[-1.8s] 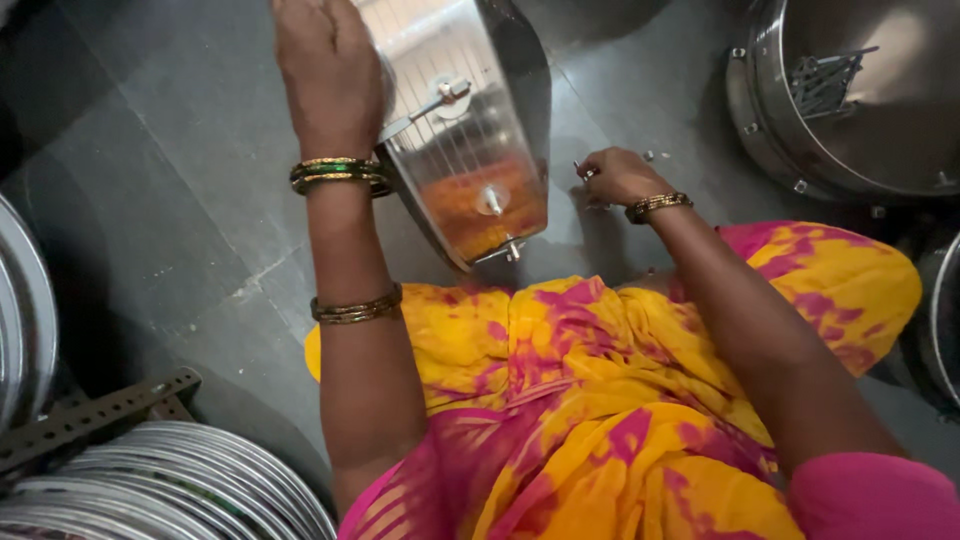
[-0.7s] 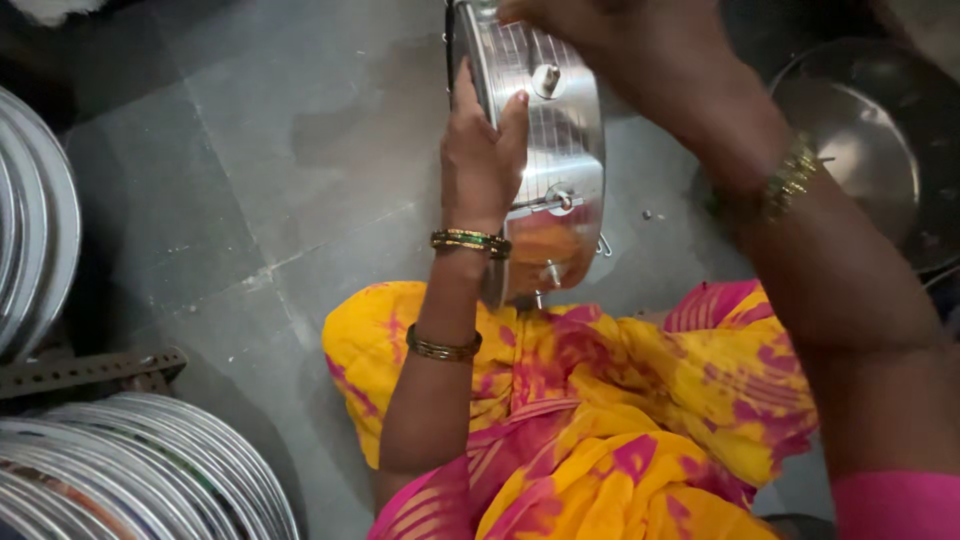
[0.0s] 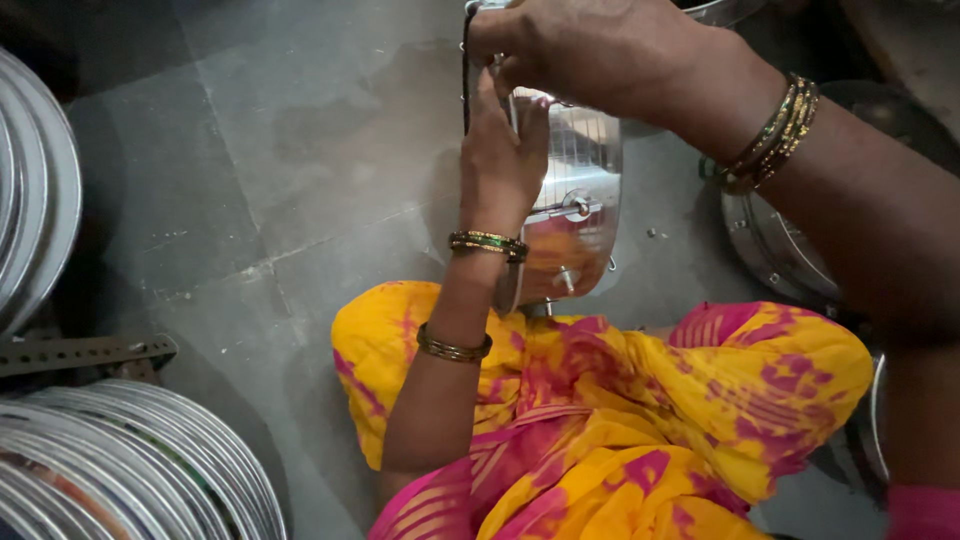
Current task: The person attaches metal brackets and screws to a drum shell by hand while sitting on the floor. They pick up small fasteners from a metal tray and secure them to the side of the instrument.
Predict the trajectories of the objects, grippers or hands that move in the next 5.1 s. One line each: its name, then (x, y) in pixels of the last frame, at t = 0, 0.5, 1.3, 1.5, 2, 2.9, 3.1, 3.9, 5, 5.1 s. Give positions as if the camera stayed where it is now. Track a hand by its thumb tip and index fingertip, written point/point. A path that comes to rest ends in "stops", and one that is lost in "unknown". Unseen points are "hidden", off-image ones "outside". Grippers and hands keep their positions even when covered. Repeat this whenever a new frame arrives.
shiny steel drum shell: (552, 162) (551, 160) (560, 156) (568, 157) (582, 138) (568, 158) (563, 159) (569, 155) stops
metal hook bolt: hidden hidden (536, 80) (543, 90) (550, 91) (547, 108) (545, 109) (555, 108) (566, 107) (564, 108)
small metal nut: (653, 233) (653, 233) (653, 233) (653, 233) (649, 205) (636, 95) (614, 97) (605, 94) (604, 102) (603, 101)
left hand: (541, 98)/(493, 60) (541, 107)/(497, 68) (527, 102)/(468, 44) (530, 109)/(477, 60) (547, 105)/(495, 63) (527, 123)/(499, 62) (525, 126)/(504, 67) (535, 126)/(513, 66) (555, 118)/(546, 97) (550, 118)/(541, 98)
right hand: (501, 82)/(499, 63) (532, 92)/(488, 68) (709, 90)/(706, 88) (677, 174)/(678, 165) (656, 228)/(653, 228) (635, 104)/(631, 77) (613, 104)/(615, 79) (592, 108)/(595, 89) (602, 105)/(609, 90) (598, 113)/(607, 92)

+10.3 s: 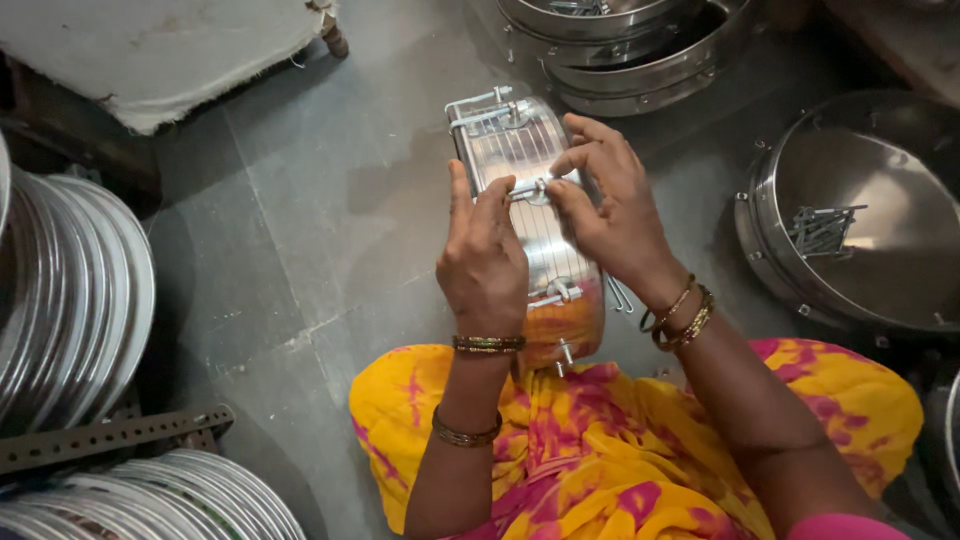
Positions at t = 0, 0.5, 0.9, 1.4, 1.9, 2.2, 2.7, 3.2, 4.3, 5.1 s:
shiny steel drum shell: (535, 228) (533, 230) (534, 227) (534, 232) (534, 229) (532, 231) (533, 235) (535, 233) (535, 233) (523, 206)
metal hook bolt: (522, 191) (520, 191) (519, 190) (520, 194) (520, 189) (519, 192) (518, 196) (520, 192) (520, 193) (490, 109)
left hand: (504, 200)/(503, 178) (501, 199)/(502, 178) (500, 199)/(501, 178) (501, 201)/(500, 179) (500, 202)/(500, 178) (501, 202)/(501, 181) (500, 202)/(501, 182) (500, 202)/(502, 181) (499, 202)/(501, 178) (488, 235)/(448, 196)
right hand: (554, 182)/(558, 169) (553, 181)/(554, 167) (556, 188)/(553, 168) (551, 187)/(551, 166) (550, 181)/(549, 170) (545, 190)/(546, 174) (551, 183)/(546, 175) (550, 189)/(549, 171) (546, 190)/(548, 179) (535, 107)/(530, 115)

